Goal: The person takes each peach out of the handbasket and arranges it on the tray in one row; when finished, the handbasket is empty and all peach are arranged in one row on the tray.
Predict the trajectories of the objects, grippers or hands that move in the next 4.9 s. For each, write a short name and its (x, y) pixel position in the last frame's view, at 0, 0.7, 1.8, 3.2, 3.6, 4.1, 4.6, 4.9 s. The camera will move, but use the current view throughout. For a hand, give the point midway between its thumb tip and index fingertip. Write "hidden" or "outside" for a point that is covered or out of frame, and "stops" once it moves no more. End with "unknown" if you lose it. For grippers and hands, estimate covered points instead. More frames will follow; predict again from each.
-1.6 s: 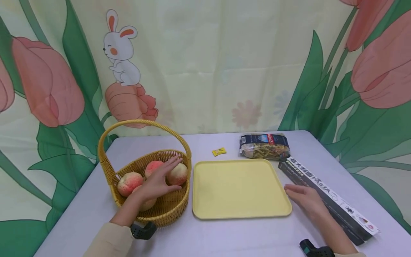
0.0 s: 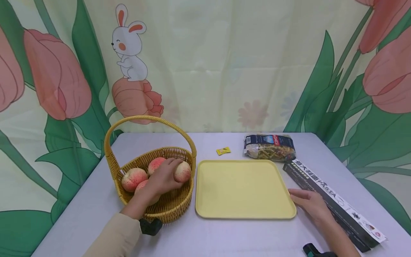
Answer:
pink and cream peach: (181, 171) (175, 166) (222, 185) (235, 187) (236, 187) (250, 183) (264, 181) (269, 181)
left hand: (185, 173) (179, 168) (226, 185) (236, 183) (237, 184) (252, 180) (267, 178) (272, 177)

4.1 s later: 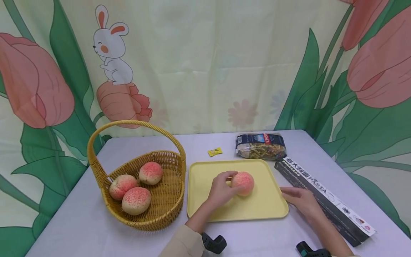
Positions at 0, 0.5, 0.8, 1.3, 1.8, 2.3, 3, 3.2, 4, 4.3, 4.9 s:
pink and cream peach: (242, 183) (256, 181) (261, 180) (266, 178) stops
left hand: (244, 180) (258, 177) (263, 176) (269, 174) (270, 174) (262, 171) (223, 176) (212, 182) (168, 185) (152, 186) (145, 195)

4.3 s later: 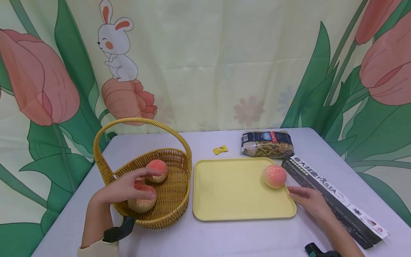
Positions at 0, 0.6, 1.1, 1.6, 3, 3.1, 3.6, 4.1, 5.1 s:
speckled pink and cream peach: (142, 198) (142, 199) (145, 199) (146, 199) (197, 189) (202, 189) (224, 200) (221, 197) (224, 195)
left hand: (158, 184) (151, 193) (152, 199) (154, 199) (201, 190) (207, 190) (229, 201) (227, 198) (228, 197)

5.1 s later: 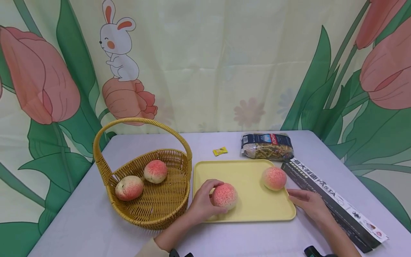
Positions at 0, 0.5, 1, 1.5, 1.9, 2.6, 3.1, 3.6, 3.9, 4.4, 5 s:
speckled pink and cream peach: (224, 197) (228, 195) (236, 189) (245, 183) (250, 181) stops
left hand: (228, 199) (230, 197) (239, 191) (249, 185) (253, 182) (250, 180) (225, 168) (180, 164) (169, 150) (162, 148) (155, 157)

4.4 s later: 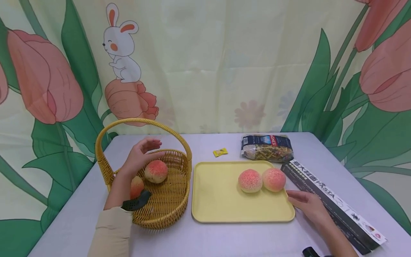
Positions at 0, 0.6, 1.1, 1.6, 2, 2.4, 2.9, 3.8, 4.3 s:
rosy pink peach: (156, 171) (156, 171) (156, 172) (157, 172) (158, 174) (158, 174) (160, 167) (174, 174) (192, 184)
left hand: (162, 148) (155, 157) (157, 162) (158, 166) (162, 170) (163, 172) (162, 165) (175, 174) (194, 185)

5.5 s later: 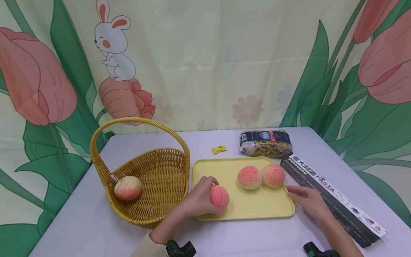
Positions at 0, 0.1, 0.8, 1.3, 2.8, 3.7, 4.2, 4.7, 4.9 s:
rosy pink peach: (218, 198) (218, 198) (221, 191) (223, 186) (225, 179) stops
left hand: (222, 200) (222, 200) (224, 192) (226, 186) (216, 186) (152, 186) (141, 187) (136, 190) (136, 189)

